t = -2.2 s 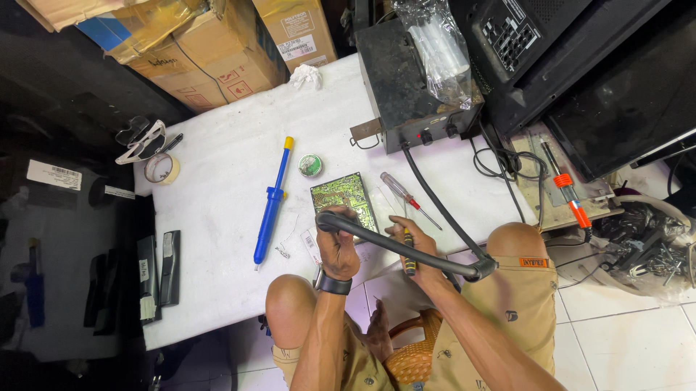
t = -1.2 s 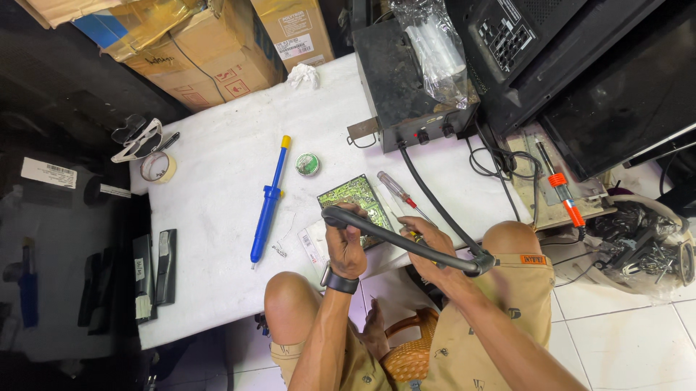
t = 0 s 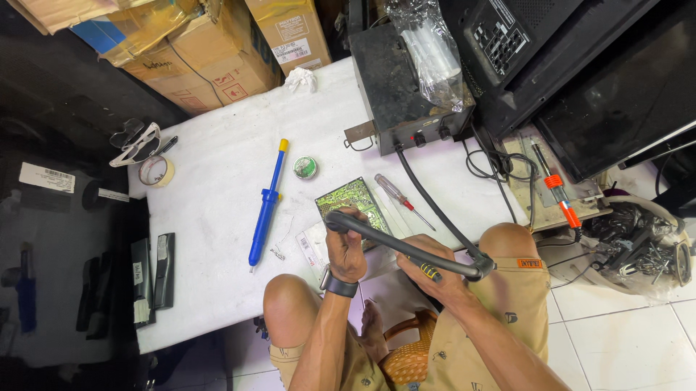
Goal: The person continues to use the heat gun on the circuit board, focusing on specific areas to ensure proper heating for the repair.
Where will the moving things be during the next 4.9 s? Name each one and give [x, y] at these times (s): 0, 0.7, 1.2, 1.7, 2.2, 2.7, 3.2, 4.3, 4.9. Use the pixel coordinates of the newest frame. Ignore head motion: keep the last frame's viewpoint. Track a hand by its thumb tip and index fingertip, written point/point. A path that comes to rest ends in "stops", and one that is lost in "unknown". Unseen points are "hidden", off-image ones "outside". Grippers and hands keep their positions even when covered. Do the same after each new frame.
yellow and black screwdriver: [422, 266] [419, 264] [419, 264] [418, 252] [428, 238] [426, 243] stops
right hand: [399, 253]/[395, 252] [398, 250]/[401, 258] [396, 249]/[400, 257] [395, 258]/[398, 256] [402, 238]/[402, 235] [401, 241]/[401, 236] [402, 241]/[401, 239] [398, 245]/[399, 237] [396, 244]/[400, 238]

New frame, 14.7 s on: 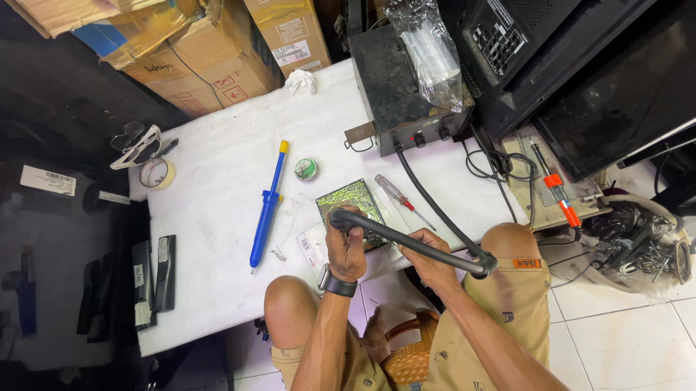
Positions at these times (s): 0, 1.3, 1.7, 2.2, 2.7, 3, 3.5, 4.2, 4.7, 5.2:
black heat gun with hose: [344, 219] [339, 193] [342, 188] [339, 190] [337, 187] stops
left hand: [354, 225]/[356, 207] [339, 190]/[352, 180] [327, 167]/[345, 166] stops

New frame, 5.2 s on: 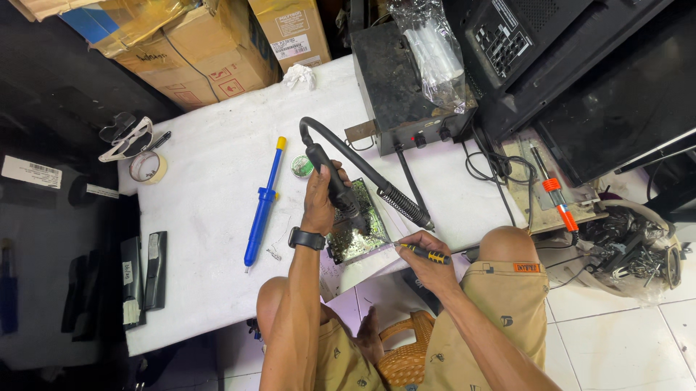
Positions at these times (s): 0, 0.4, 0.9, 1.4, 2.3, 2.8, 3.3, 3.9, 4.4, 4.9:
black heat gun with hose: [335, 187] [335, 189] [325, 187] [315, 211] [369, 308] [354, 304] [345, 298] [305, 246] [315, 252] [318, 256]
yellow and black screwdriver: [423, 253] [423, 253] [413, 254] [419, 252] [417, 254] [414, 256] [410, 261] [403, 273] [397, 271] [404, 275]
left hand: [323, 166]/[341, 166] [320, 167]/[338, 166] [307, 172]/[325, 165] [322, 225]/[332, 207] [404, 323]/[386, 322] [385, 309]/[367, 312] [370, 300]/[354, 304] [314, 254]/[308, 251] [322, 269]/[316, 258] [325, 279]/[319, 263]
right hand: [399, 249]/[399, 242] [399, 249]/[399, 242] [389, 251]/[390, 242] [394, 248]/[395, 240] [394, 248]/[395, 246] [391, 250]/[391, 247] [388, 254]/[388, 250] [379, 267]/[382, 261] [376, 263]/[380, 259] [384, 265]/[389, 262]

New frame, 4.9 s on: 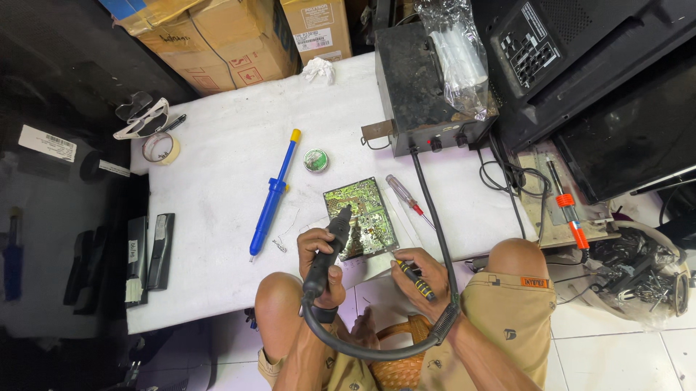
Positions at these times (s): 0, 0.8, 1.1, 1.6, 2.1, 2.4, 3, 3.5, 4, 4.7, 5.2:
black heat gun with hose: [328, 249] [329, 255] [330, 245] [339, 221] [338, 239] [336, 257] [350, 266] [316, 247] [329, 257] stops
yellow and black screwdriver: [411, 276] [410, 276] [412, 282] [433, 256] [438, 263] [561, 304] [322, 159] [311, 134] [377, 228] [384, 253] [376, 244]
small green solder wire spool: [316, 161] [316, 161] [316, 161] [316, 161] [316, 161] [316, 161] [314, 164] [302, 140] [341, 233] [353, 244] [351, 239]
left hand: [335, 272]/[328, 256] [334, 273]/[332, 262] [328, 245]/[332, 246] [323, 192]/[339, 208] [335, 227]/[341, 233] [336, 264]/[344, 252] [356, 278]/[357, 267] [315, 247]/[322, 247] [345, 256]/[350, 238] [333, 243]/[350, 241] [338, 241]/[352, 234]
right hand: [392, 264]/[397, 261] [389, 261]/[394, 260] [388, 266]/[394, 264] [412, 244]/[414, 242] [413, 260]/[418, 258] [511, 294]/[509, 289] [318, 176]/[316, 152] [293, 157]/[294, 130] [343, 256]/[325, 208] [372, 265]/[335, 240] [371, 261]/[327, 225]

